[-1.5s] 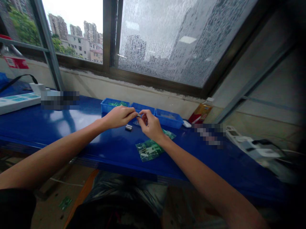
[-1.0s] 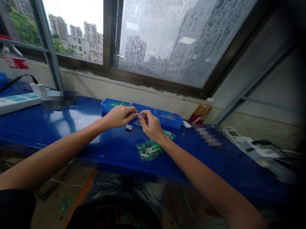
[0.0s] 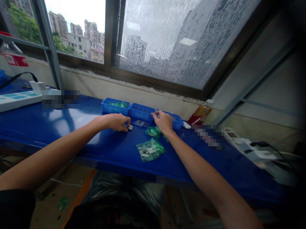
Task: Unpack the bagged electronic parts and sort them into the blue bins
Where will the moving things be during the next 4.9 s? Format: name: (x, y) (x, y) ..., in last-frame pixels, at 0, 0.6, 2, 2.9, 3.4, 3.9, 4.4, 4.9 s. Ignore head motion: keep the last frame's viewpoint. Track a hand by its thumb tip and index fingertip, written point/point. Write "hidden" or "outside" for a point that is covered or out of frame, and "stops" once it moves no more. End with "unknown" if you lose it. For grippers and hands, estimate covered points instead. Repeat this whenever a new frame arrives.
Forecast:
small metal cylinder: (130, 127) (133, 122) (137, 118) (139, 116) stops
left hand: (127, 131)/(128, 127) (130, 121)/(129, 122) (135, 120)/(137, 117) (136, 117)/(136, 116) (139, 118)/(141, 114) (137, 114)/(135, 118) (138, 115)/(135, 118) (139, 117)/(140, 114)
right hand: (152, 113)/(155, 114) (133, 126)/(133, 122) (139, 117)/(139, 122) (138, 118)/(138, 117) (144, 114)/(144, 121) (140, 118)/(140, 116) (139, 119)/(140, 114) (141, 116)/(141, 118)

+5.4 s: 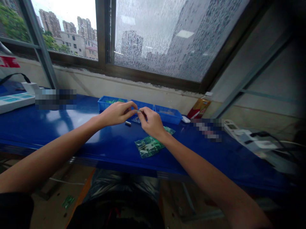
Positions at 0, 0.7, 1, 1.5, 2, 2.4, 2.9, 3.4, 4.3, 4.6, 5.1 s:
small metal cylinder: (138, 111) (137, 111) (137, 112) (137, 111) (137, 111) (137, 110) (136, 110) (137, 111) (136, 110) (149, 109) (148, 108)
left hand: (135, 112)/(136, 112) (135, 112)/(136, 111) (135, 114)/(135, 113) (135, 111)/(133, 114) (135, 111)/(134, 113) (136, 113)/(137, 108) (135, 112)/(136, 108) (135, 110)/(134, 111) (134, 113)/(130, 118) (127, 127)/(129, 124) (127, 126)/(127, 125)
right hand: (138, 113)/(138, 115) (137, 113)/(137, 115) (137, 113)/(137, 114) (137, 113)/(136, 114) (136, 115)/(137, 111) (138, 112)/(137, 115) (138, 113)/(136, 112) (137, 113)/(137, 114) (139, 112)/(138, 111) (149, 109)/(149, 110) (148, 108)/(149, 110)

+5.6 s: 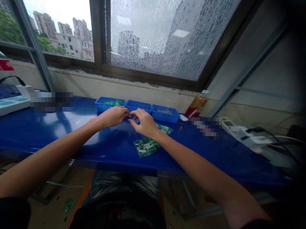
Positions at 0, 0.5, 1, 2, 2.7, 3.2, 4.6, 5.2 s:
small metal cylinder: (130, 115) (133, 114) (134, 113) (134, 113) (134, 112) (134, 110) (134, 109) (134, 112)
left hand: (128, 115)/(128, 117) (131, 116)/(132, 115) (132, 114)/(131, 116) (132, 113)/(131, 115) (132, 112)/(131, 114) (132, 112)/(133, 110) (133, 112)/(134, 108) (133, 109)/(129, 114)
right hand: (130, 119)/(130, 116) (133, 115)/(134, 116) (134, 117)/(134, 113) (135, 115)/(134, 114) (135, 115)/(135, 112) (135, 113)/(135, 113) (136, 111)/(135, 112) (134, 115)/(134, 113)

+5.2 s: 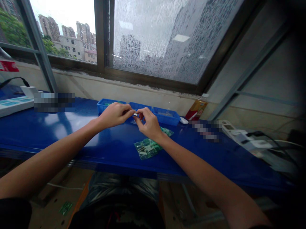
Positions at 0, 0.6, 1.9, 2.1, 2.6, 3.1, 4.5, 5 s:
small metal cylinder: (136, 114) (136, 112) (136, 113) (137, 113) (138, 114) (136, 113) (129, 121) (135, 118)
left hand: (134, 112)/(130, 116) (134, 113)/(135, 112) (134, 115)/(136, 111) (135, 113)/(134, 113) (134, 116)/(136, 112) (134, 114)/(134, 112) (125, 120)/(127, 122) (133, 118)/(133, 117)

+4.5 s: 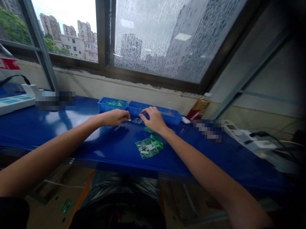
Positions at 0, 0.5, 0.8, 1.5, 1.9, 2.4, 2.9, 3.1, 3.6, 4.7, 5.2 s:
small metal cylinder: (130, 120) (136, 117) (137, 115) (134, 119) (136, 116) (139, 114) (141, 114) (139, 115) (137, 117) (137, 115) (129, 100)
small green parts bag: (149, 130) (149, 130) (149, 130) (149, 130) (149, 130) (149, 130) (149, 130) (149, 130) (151, 125) (133, 126) (133, 126)
left hand: (126, 119)/(128, 121) (134, 117)/(134, 116) (135, 119)/(136, 115) (134, 118)/(130, 120) (135, 118)/(131, 119) (135, 115)/(135, 113) (138, 116)/(139, 114) (137, 116)/(136, 115) (136, 118)/(135, 119) (136, 116)/(135, 116) (129, 101)/(128, 105)
right hand: (140, 115)/(142, 113) (136, 120)/(136, 118) (138, 114)/(139, 120) (135, 119)/(136, 119) (137, 117)/(137, 117) (142, 115)/(141, 117) (141, 113)/(142, 121) (142, 120)/(143, 120) (144, 130)/(143, 124) (138, 117)/(139, 120) (143, 110)/(142, 113)

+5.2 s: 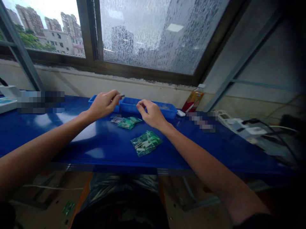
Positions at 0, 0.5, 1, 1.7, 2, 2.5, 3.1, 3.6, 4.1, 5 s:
small metal cylinder: (122, 96) (132, 113) (133, 111) (132, 109) (132, 110) (134, 105) (134, 105) (135, 106) (137, 103) (132, 101)
small clear plastic bag: (116, 120) hidden hidden hidden hidden hidden hidden hidden hidden (131, 108)
left hand: (121, 98)/(121, 101) (130, 111)/(126, 118) (131, 113)/(130, 112) (129, 109)/(129, 111) (130, 110)/(129, 112) (132, 105)/(130, 111) (132, 104)/(130, 114) (132, 106)/(131, 109) (135, 110)/(133, 107) (127, 108)/(129, 108)
right hand: (137, 106)/(137, 109) (132, 116)/(132, 114) (132, 112)/(133, 112) (131, 114)/(132, 110) (135, 112)/(135, 112) (138, 109)/(138, 104) (138, 108)/(137, 107) (134, 111)/(134, 107) (139, 104)/(140, 108) (136, 100)/(131, 109)

